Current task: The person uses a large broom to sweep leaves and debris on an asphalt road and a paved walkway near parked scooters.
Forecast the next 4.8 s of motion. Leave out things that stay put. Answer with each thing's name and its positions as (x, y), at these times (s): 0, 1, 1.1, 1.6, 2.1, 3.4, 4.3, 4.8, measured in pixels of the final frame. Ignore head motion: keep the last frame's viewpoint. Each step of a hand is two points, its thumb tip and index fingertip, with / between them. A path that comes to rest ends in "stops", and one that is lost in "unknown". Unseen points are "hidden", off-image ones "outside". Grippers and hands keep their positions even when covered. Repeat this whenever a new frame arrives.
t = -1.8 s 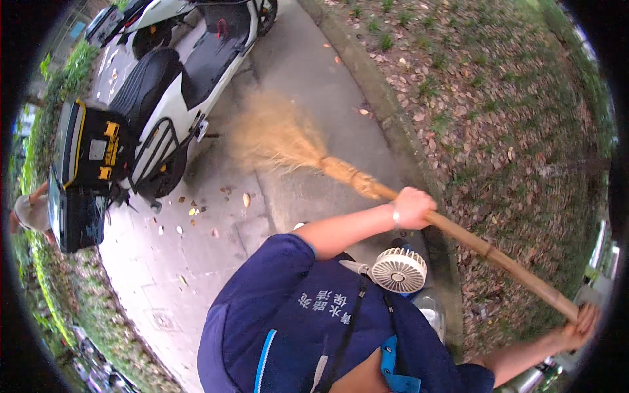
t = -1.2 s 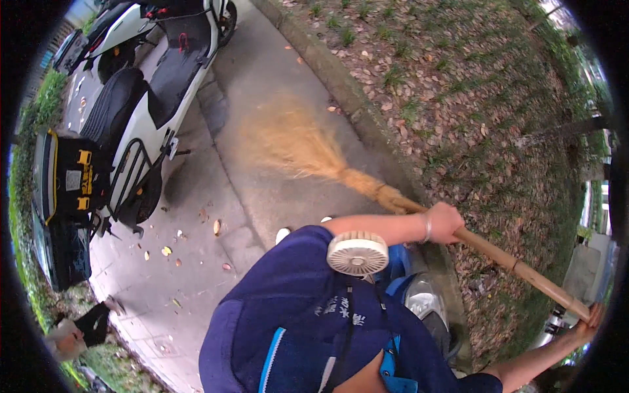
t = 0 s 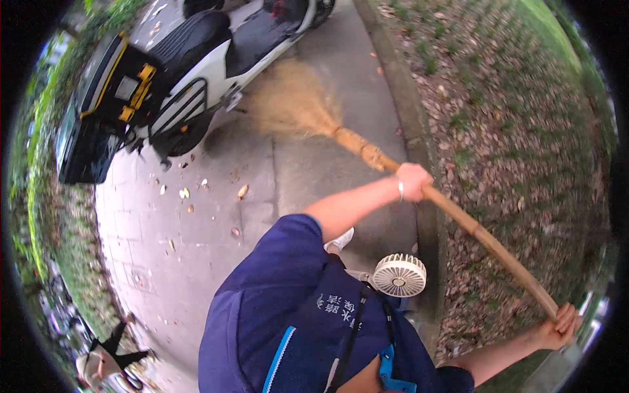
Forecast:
large straw broom with bamboo handle: (390, 165) (220, 285) (219, 293) (163, 321) (167, 355) outside (142, 366) (118, 312)
left hand: (420, 194)/(420, 188) (270, 301)/(268, 296) (282, 307)/(282, 303) (188, 311)/(188, 308) (183, 347)/(182, 344) (194, 390)/(194, 388) (171, 369)/(170, 366) (142, 301)/(142, 297)
right hand: (574, 316)/(576, 310) outside unknown

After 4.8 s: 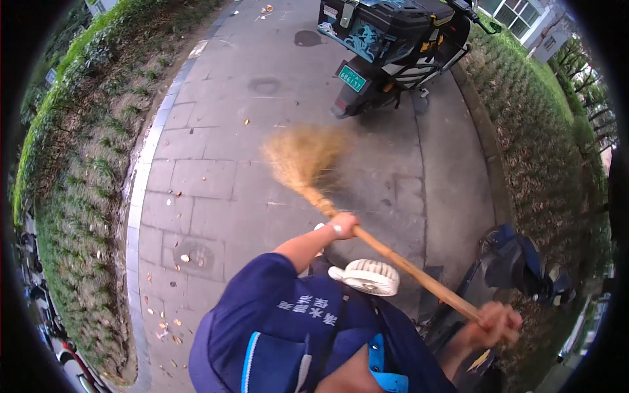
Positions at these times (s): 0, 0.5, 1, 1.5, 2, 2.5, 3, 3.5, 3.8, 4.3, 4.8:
large straw broom with bamboo handle: (360, 233) (357, 116) (301, 60) (303, 26) outside outside outside outside outside outside outside
left hand: (356, 235)/(355, 229) (354, 138)/(355, 135) (305, 81)/(306, 79) (305, 54)/(310, 54) (326, 27)/(329, 27) (295, 8)/(297, 8) (309, 2)/(309, 3) outside outside outside outside
right hand: (507, 314)/(508, 315) (532, 184)/(531, 185) (407, 48)/(405, 52) outside outside outside outside outside outside outside outside

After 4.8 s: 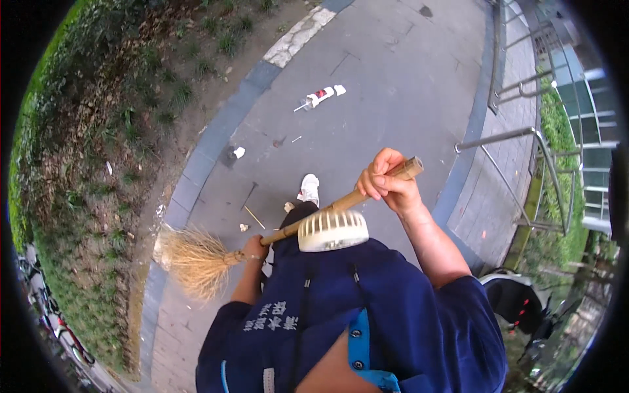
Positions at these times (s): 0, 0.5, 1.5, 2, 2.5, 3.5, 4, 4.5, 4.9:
large straw broom with bamboo handle: (277, 236) (288, 110) (270, 78) (275, 77) (347, 76) (467, 267) (422, 303) (399, 352) (462, 312)
left hand: (268, 243)/(262, 241) (264, 172)/(260, 174) (279, 136)/(274, 138) (275, 138)/(271, 139) (297, 140)/(294, 140) (449, 290)/(450, 293) (392, 289)/(394, 284) (364, 361)/(366, 362) (435, 324)/(434, 325)
right hand: (380, 180)/(382, 174) (337, 8)/(338, 9) outside outside (426, 2)/(427, 3) unknown

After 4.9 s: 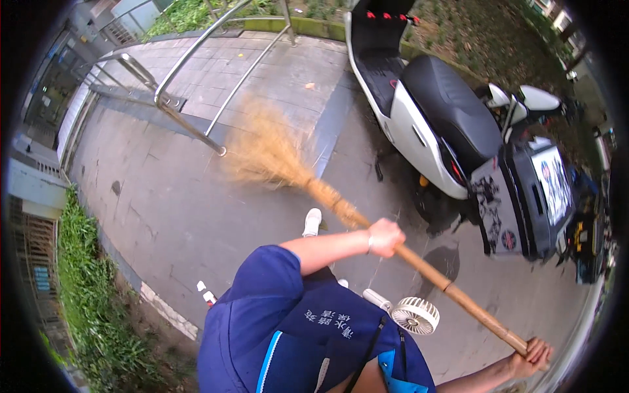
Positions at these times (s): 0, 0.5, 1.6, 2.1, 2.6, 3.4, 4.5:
large straw broom with bamboo handle: (366, 225) (330, 106) (150, 133) (140, 86) (136, 42) (121, 92) (95, 93)
left hand: (388, 248)/(392, 245) (342, 138)/(340, 133) (174, 153)/(174, 153) (140, 88)/(139, 88) (161, 44)/(161, 43) (133, 99)/(134, 102) (107, 92)/(107, 91)
right hand: (546, 349)/(544, 355) (463, 32)/(468, 35) (181, 37)/(183, 35) unknown

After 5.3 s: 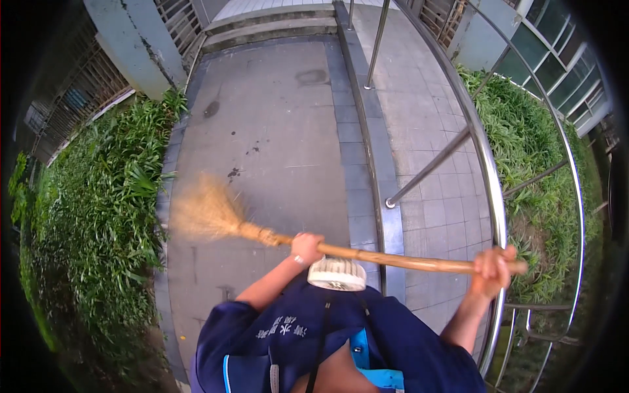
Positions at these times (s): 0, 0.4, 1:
large straw broom with bamboo handle: (326, 249) (361, 103) (328, 24)
left hand: (321, 253)/(321, 248) (363, 132)/(365, 131) (330, 44)/(331, 43)
right hand: (502, 262)/(505, 263) (471, 95)/(476, 102) outside

